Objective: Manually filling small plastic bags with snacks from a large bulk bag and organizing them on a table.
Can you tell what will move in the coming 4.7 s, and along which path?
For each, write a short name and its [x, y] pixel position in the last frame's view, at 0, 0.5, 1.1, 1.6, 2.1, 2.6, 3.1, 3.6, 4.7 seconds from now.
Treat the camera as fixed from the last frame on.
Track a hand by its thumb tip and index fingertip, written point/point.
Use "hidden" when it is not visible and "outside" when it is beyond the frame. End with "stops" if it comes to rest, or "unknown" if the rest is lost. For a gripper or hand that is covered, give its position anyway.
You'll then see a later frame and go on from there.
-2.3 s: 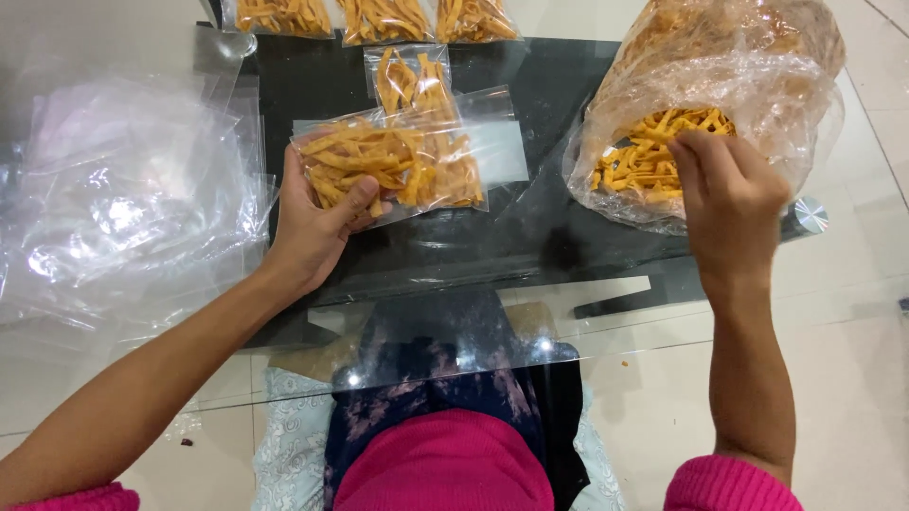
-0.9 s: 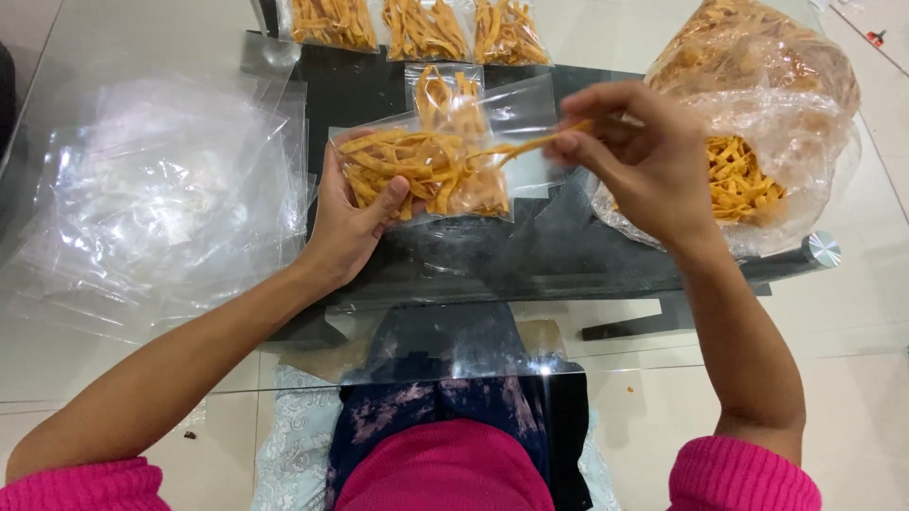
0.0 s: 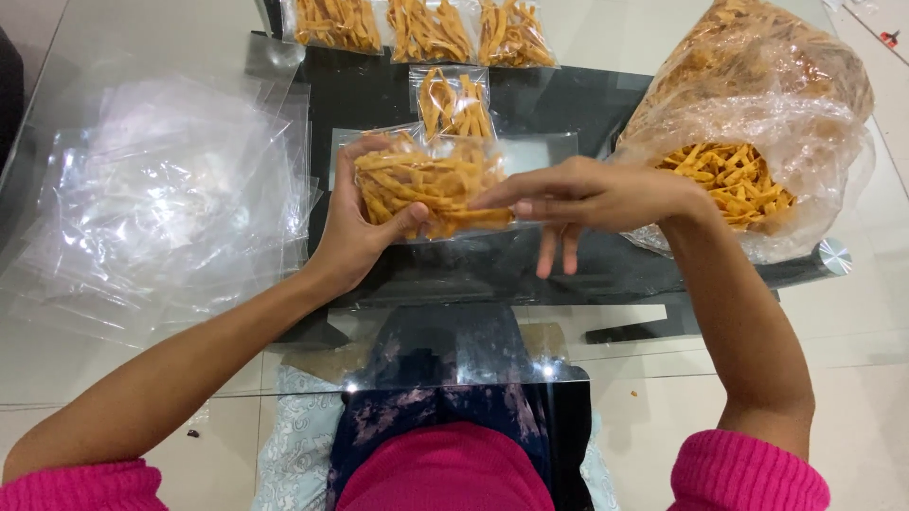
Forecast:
small clear bag of snack sticks: [426, 190] [439, 141] [433, 163] [418, 168] [410, 154] [415, 164] [427, 189] [435, 200] [432, 181]
left hand: [421, 209]/[388, 151] [388, 183]/[386, 131] [414, 194]/[414, 147] [430, 195]/[424, 147] [432, 206]/[406, 143] [420, 201]/[399, 143] [418, 202]/[419, 156] stops
right hand: [523, 215]/[469, 209] [542, 69]/[539, 79] [489, 83]/[473, 91] [462, 132]/[468, 111] [463, 120]/[480, 104] [488, 117]/[471, 115] [503, 165]/[474, 169] [516, 193]/[486, 200] [481, 146]/[440, 142]

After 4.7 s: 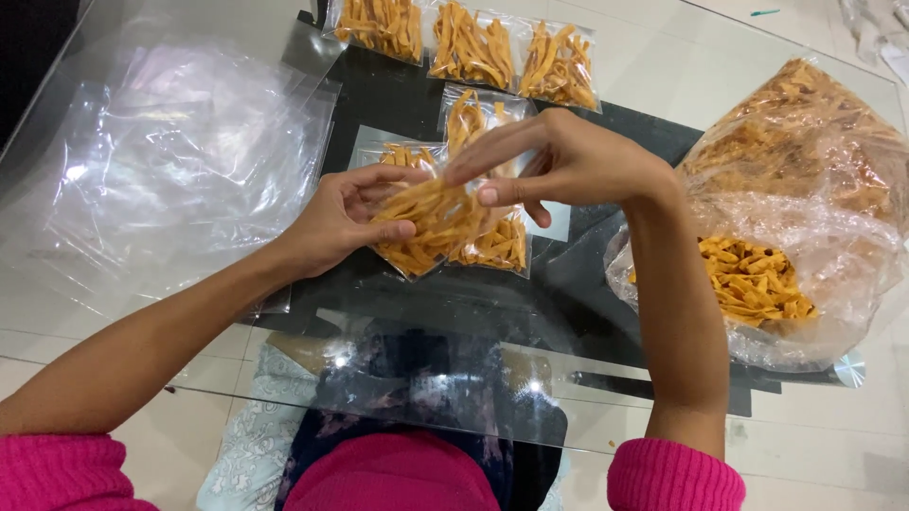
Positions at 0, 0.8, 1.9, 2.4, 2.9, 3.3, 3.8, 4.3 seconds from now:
small clear bag of snack sticks: [430, 220] [444, 205] [392, 180] [384, 205] [382, 203] [381, 202] [400, 183] [414, 200]
left hand: [414, 234]/[427, 181] [418, 247]/[426, 172] [394, 178]/[382, 124] [371, 156]/[374, 143] [355, 144]/[322, 94] [344, 135]/[362, 102] [361, 142]/[370, 111] [396, 188]/[379, 166]
right hand: [484, 201]/[445, 185] [495, 137]/[508, 127] [405, 140]/[404, 110] [385, 172]/[381, 145] [410, 149]/[409, 149] [400, 154]/[400, 139] [425, 124]/[415, 97] [442, 111]/[432, 97]

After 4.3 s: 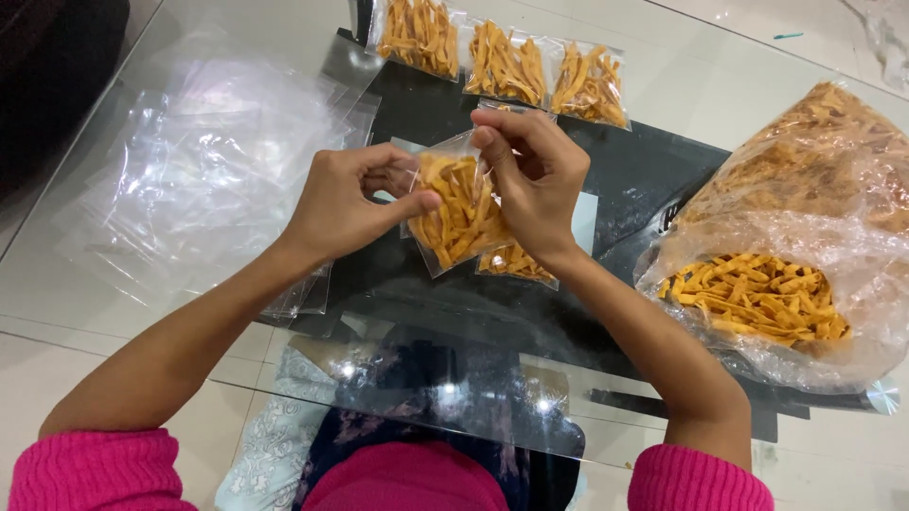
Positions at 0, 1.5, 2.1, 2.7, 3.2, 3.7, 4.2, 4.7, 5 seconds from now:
small clear bag of snack sticks: [454, 207] [362, 88] [364, 114] [365, 110] [365, 104] [363, 101] [358, 100] [364, 111] [361, 100]
small packet of snack sticks: [444, 187] [444, 187] [444, 187] [418, 167] [411, 125] [423, 147] stops
small packet of snack sticks: [508, 116] [508, 116] [508, 116] [508, 116] [508, 116] [513, 156] [522, 163] [578, 175] [600, 171]
left hand: [437, 195]/[421, 174] [351, 101]/[329, 74] [350, 102]/[330, 105] [388, 138]/[368, 103] [378, 135]/[374, 101] [428, 191]/[438, 148] [423, 187]/[435, 137] [370, 119]/[335, 101] [368, 120]/[332, 73]
right hand: [488, 123]/[479, 109] [525, 112]/[535, 68] [461, 170]/[470, 107] [429, 195]/[434, 130] [428, 145]/[432, 50] [494, 184]/[507, 97] [506, 191]/[522, 121] [534, 142]/[539, 120] [390, 104]/[396, 13]

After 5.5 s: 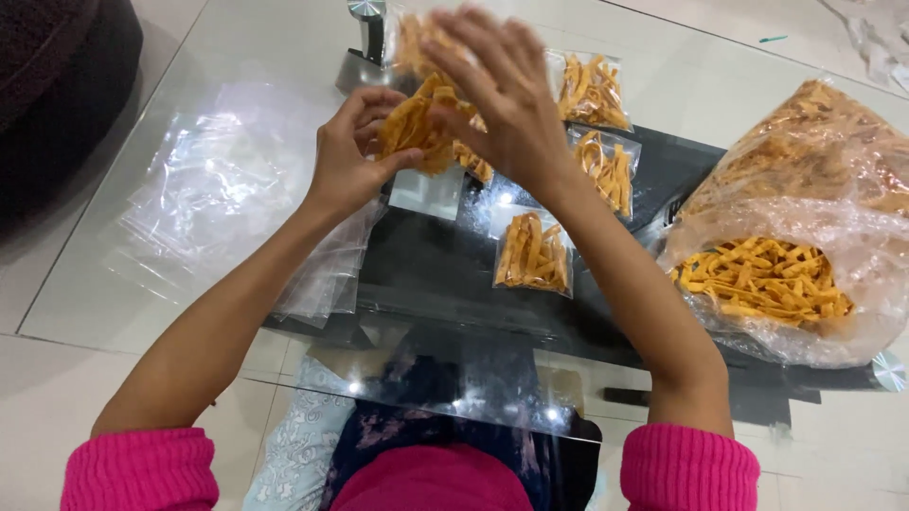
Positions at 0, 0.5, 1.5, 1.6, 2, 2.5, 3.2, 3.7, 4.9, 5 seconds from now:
small clear bag of snack sticks: [422, 125] [426, 123] [448, 143] [449, 146] [435, 167] [454, 154] [549, 162] [541, 168] [564, 142] [574, 132]
small packet of snack sticks: [604, 170] [604, 170] [604, 170] [604, 170] [604, 170] [604, 170] [604, 170] [604, 170] [648, 156] [651, 151]
small packet of snack sticks: [422, 43] [422, 43] [422, 43] [422, 43] [422, 43] [422, 43] [422, 43] [422, 43] [471, 37] [471, 36]
small packet of snack sticks: [515, 67] [515, 67] [515, 67] [515, 67] [515, 67] [515, 67] [515, 67] [530, 57] [562, 46] [562, 46]
small packet of snack sticks: [592, 91] [592, 91] [592, 91] [592, 91] [592, 91] [592, 91] [592, 91] [602, 73] [648, 61] [648, 61]
left hand: [427, 154]/[402, 101] [430, 153]/[402, 100] [418, 132]/[414, 100] [419, 132]/[415, 103] [417, 121]/[405, 122] [456, 160]/[411, 90] [556, 145]/[537, 99] [538, 88]/[540, 57] [496, 57]/[500, 29] [498, 55]/[501, 32]
right hand: [424, 100]/[426, 41] [461, 91]/[498, 20] [477, 123]/[469, 91] [476, 122]/[471, 95] [470, 123]/[475, 126] [467, 149]/[490, 74] [604, 74]/[625, 33] [577, 60]/[599, 43] [551, 160]/[559, 119] [561, 148]/[574, 112]

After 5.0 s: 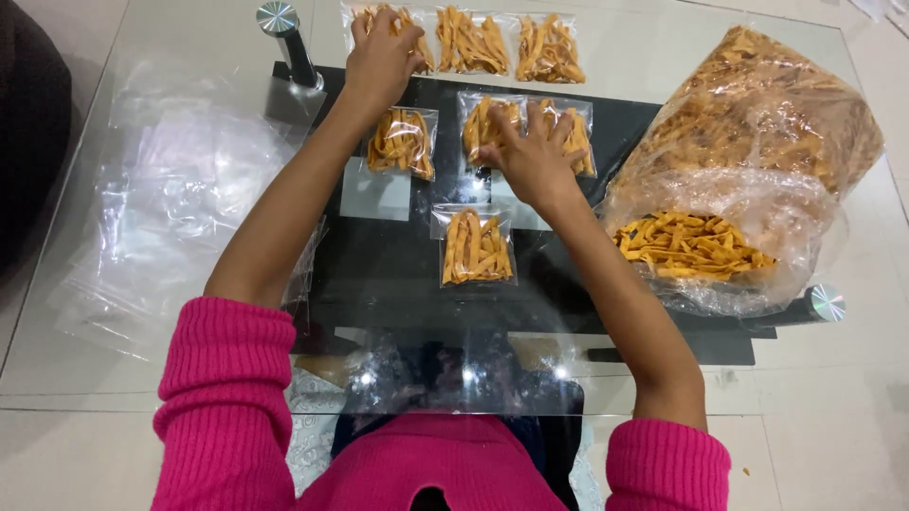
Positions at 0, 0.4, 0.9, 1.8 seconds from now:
small packet of snack sticks: [402, 142] [402, 142] [440, 126] [444, 106]
small packet of snack sticks: [476, 247] [476, 247] [490, 232] [502, 222]
left hand: [419, 54]/[418, 30] [423, 121]/[418, 77] [436, 153]/[449, 119] [427, 116]/[426, 66]
right hand: [483, 146]/[493, 107] [473, 185]/[463, 130] [476, 265]/[457, 231] [491, 242]/[502, 178]

